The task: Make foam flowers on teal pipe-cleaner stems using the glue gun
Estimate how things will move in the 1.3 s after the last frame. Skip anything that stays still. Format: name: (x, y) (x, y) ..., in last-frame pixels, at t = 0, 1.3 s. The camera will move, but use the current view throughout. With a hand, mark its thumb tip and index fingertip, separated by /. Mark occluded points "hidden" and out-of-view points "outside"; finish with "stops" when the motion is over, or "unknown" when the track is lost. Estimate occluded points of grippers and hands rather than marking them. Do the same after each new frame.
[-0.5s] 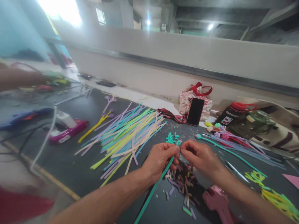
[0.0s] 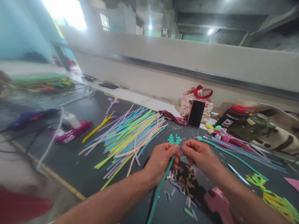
teal pipe-cleaner stem with foam bud: (160, 185) (169, 187)
small pink foam piece: (182, 148) (196, 158)
left hand: (181, 146)/(179, 154) (186, 155)/(183, 161)
right hand: (182, 147)/(184, 154) (199, 158)/(197, 161)

